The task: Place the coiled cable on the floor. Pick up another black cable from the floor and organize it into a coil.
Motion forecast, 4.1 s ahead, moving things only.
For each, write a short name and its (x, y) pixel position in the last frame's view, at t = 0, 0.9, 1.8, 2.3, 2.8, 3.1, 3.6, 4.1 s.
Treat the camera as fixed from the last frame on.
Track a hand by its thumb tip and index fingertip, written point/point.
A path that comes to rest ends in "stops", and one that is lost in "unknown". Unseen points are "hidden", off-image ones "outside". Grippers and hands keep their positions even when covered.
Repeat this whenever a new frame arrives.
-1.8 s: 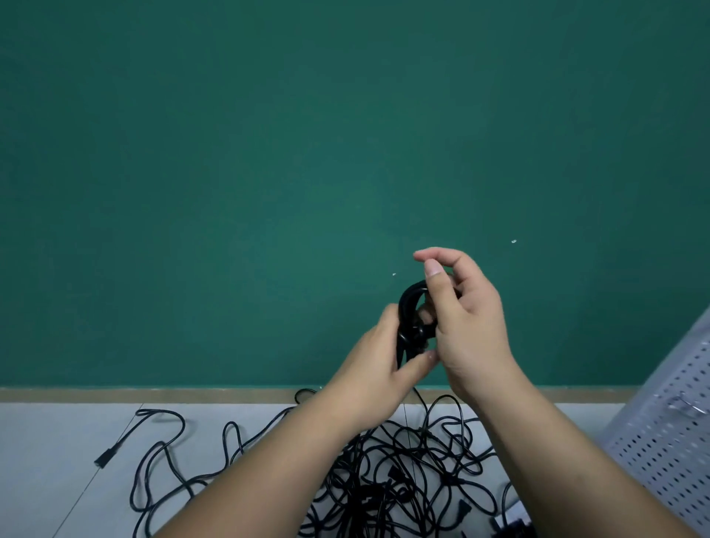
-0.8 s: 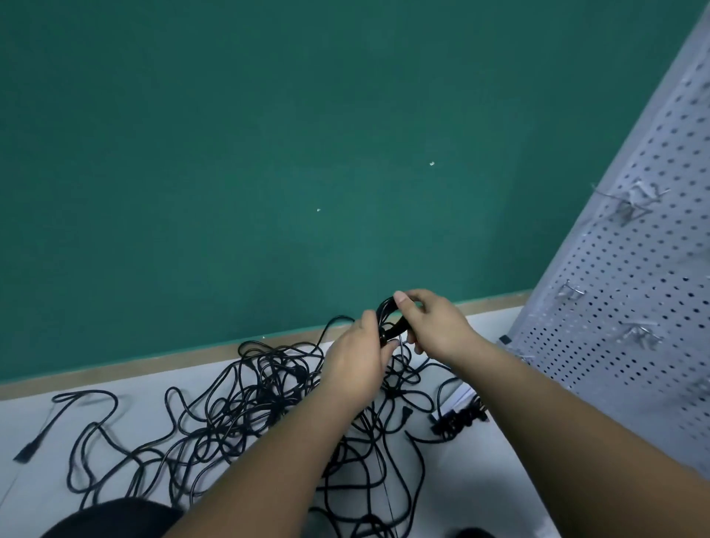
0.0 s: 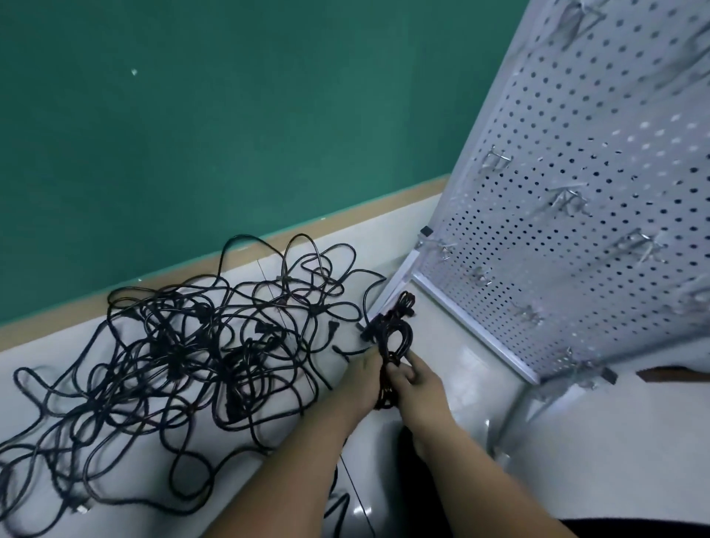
coiled black power cable: (392, 357) (411, 314) (399, 322) stops
black power cable with two-prong plug: hidden hidden hidden hidden hidden (302, 366) (206, 335) outside
tangled pile of black cables: (194, 361) (194, 361) (194, 361) (194, 361) (194, 361) (198, 354) (156, 369) (12, 382)
left hand: (382, 351)/(402, 361) (344, 373)/(348, 351) (246, 427)/(246, 384) (226, 448)/(206, 405) (262, 394)/(245, 359) (258, 400)/(244, 363) (213, 352)/(177, 321) outside
right hand: (391, 369)/(386, 352) (401, 322)/(414, 329) (336, 329)/(341, 310) (316, 378)/(320, 355) (321, 373)/(316, 339) (304, 374)/(304, 357) (207, 316)/(204, 313) outside

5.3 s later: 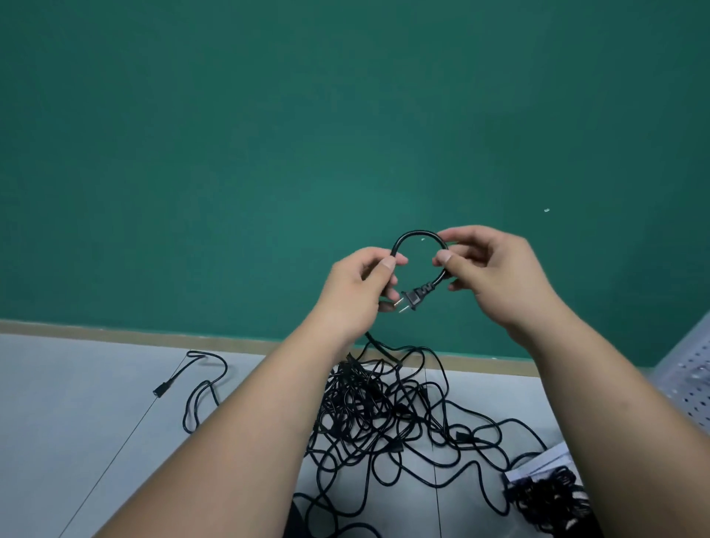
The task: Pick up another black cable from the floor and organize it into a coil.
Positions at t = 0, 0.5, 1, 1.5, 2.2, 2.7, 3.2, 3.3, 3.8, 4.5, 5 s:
black power cable with two-prong plug: (410, 235) (403, 230) (394, 260) (386, 248) (406, 254) (416, 263) (418, 274) (416, 275) (361, 269) (324, 276) (399, 276)
left hand: (388, 262)/(404, 266) (396, 259)/(400, 264) (386, 247)/(384, 248) (356, 228)/(367, 235) (382, 246)/(406, 263) (442, 301)/(422, 289) (415, 286)/(428, 287) (413, 288)/(425, 295) (367, 248)/(380, 252) (272, 235)/(283, 233) (384, 260)/(388, 283)
right hand: (443, 256)/(440, 240) (438, 258)/(445, 237) (402, 279)/(393, 273) (410, 271)/(401, 271) (398, 255)/(407, 274) (414, 250)/(420, 272) (438, 243)/(425, 263) (435, 243)/(421, 261) (384, 278)/(362, 304) (412, 265)/(410, 266) (421, 249)/(428, 246)

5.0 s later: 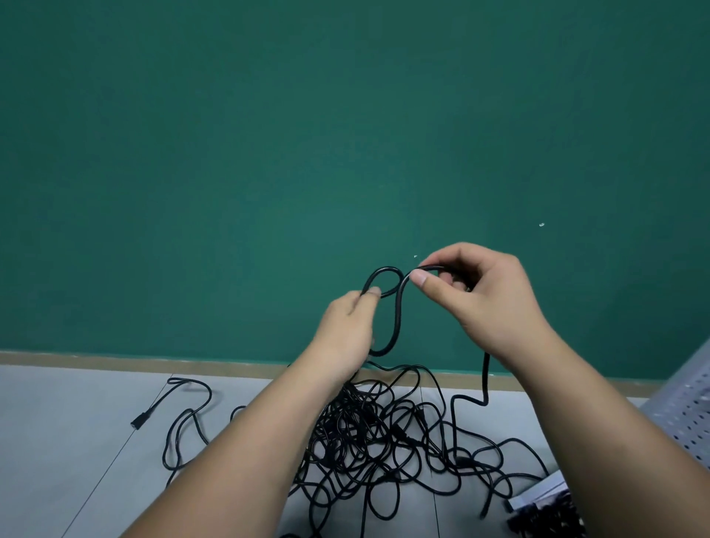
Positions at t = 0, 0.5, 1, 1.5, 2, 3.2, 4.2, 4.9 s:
black power cable with two-prong plug: (394, 305) (404, 311) (399, 308) (405, 311) (414, 304) (407, 300) (385, 286) (336, 283)
left hand: (377, 286)/(382, 311) (420, 321)/(426, 312) (408, 312)/(417, 301) (422, 329)/(429, 320) (432, 318)/(434, 299) (394, 270)/(420, 313) (385, 290)/(401, 305) (344, 265)/(354, 274)
right hand: (417, 277)/(425, 273) (421, 276)/(430, 272) (429, 266)/(421, 269) (431, 263)/(423, 266) (453, 245)/(446, 245) (425, 260)/(419, 257) (409, 281)/(400, 287) (383, 304)/(363, 337)

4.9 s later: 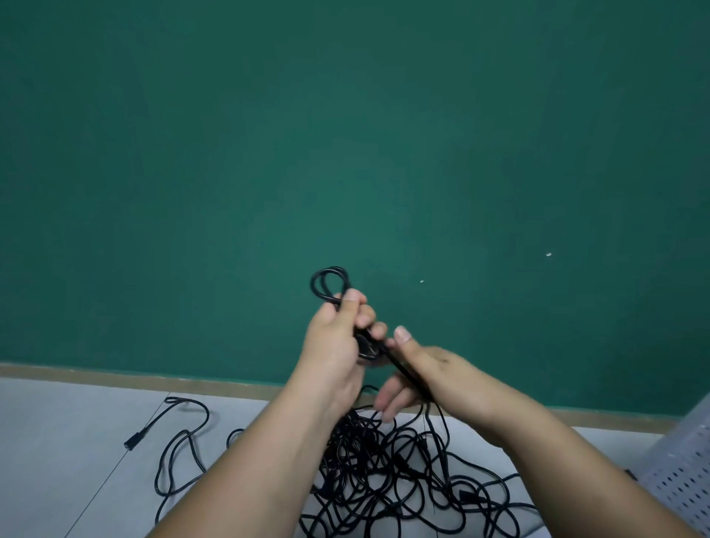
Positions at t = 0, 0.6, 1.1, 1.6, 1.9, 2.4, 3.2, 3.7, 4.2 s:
black power cable with two-prong plug: (346, 311) (395, 328) (390, 315) (411, 315) (414, 326) (425, 336) (424, 345) (341, 297) (337, 288)
left hand: (354, 292)/(364, 302) (404, 306)/(415, 339) (400, 307)/(410, 331) (418, 322)/(426, 347) (429, 327)/(438, 353) (438, 346)/(434, 359) (435, 355)/(426, 374) (348, 289)/(356, 307) (344, 285)/(352, 303)
right hand: (394, 333)/(372, 367) (415, 324)/(425, 307) (436, 314)/(434, 316) (438, 289)/(431, 287) (440, 291)/(427, 288) (419, 308)/(420, 321) (425, 304)/(418, 324) (381, 347)/(360, 372) (402, 322)/(396, 328)

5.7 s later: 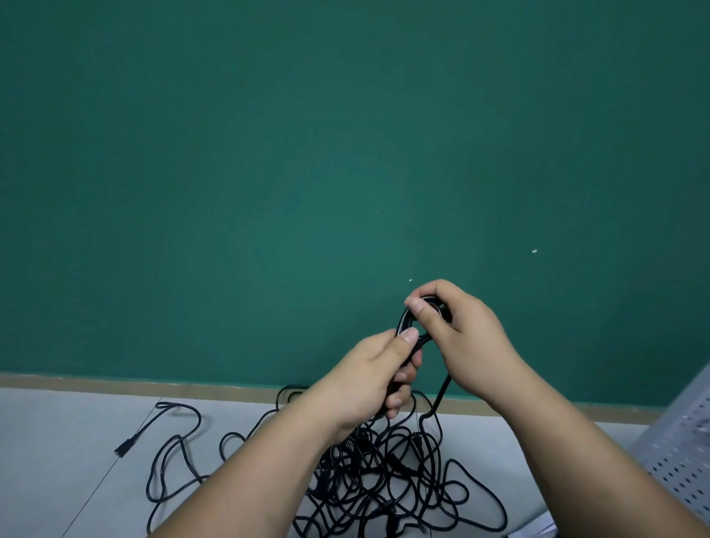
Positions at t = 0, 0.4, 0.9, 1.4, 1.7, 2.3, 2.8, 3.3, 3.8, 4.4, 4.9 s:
black power cable with two-prong plug: (410, 338) (391, 321) (409, 337) (410, 340) (399, 347) (316, 296) (360, 296) (402, 332) (391, 328) (407, 338) (412, 352)
left hand: (412, 327)/(418, 360) (392, 326)/(405, 332) (417, 344)/(421, 360) (419, 343)/(419, 362) (410, 348)/(410, 365) (320, 286)/(332, 297) (365, 299)/(364, 304) (416, 329)/(422, 354) (403, 337)/(406, 343) (428, 347)/(424, 354) (428, 368)/(420, 374)
right hand: (412, 299)/(411, 304) (422, 296)/(399, 294) (411, 295)/(403, 320) (414, 298)/(411, 313) (408, 303)/(401, 315) (361, 375)/(362, 385) (381, 346)/(380, 345) (412, 334)/(438, 315) (427, 289)/(425, 291) (427, 292)/(425, 296) (407, 301)/(405, 318)

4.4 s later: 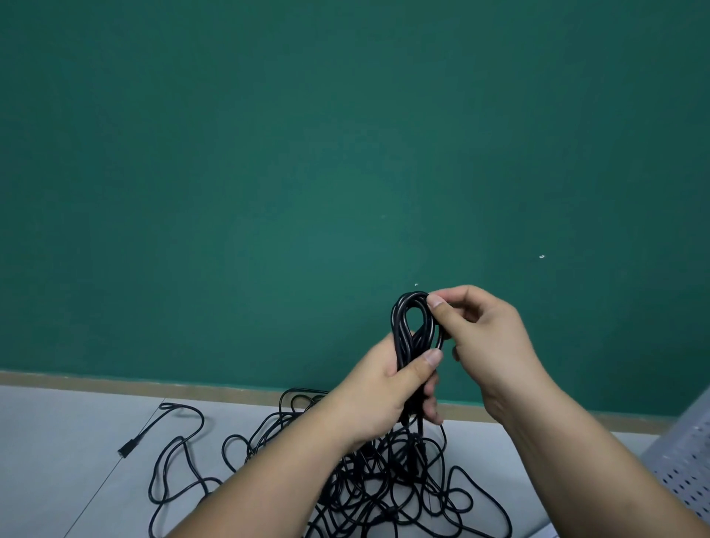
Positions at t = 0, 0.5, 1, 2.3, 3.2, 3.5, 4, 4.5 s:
black power cable with two-prong plug: (414, 344) (419, 358) (416, 353) (297, 289) (394, 342) (387, 331) (375, 324) (355, 334)
left hand: (435, 353)/(430, 360) (434, 374)/(426, 381) (431, 369)/(414, 381) (314, 282)/(317, 298) (409, 351)/(400, 371) (403, 342)/(389, 362) (394, 333)/(380, 357) (370, 352)/(346, 333)
right hand: (433, 297)/(432, 302) (414, 306)/(412, 323) (410, 299)/(434, 333) (364, 397)/(363, 400) (430, 312)/(429, 306) (434, 302)/(430, 311) (408, 346)/(406, 366) (397, 361)/(408, 368)

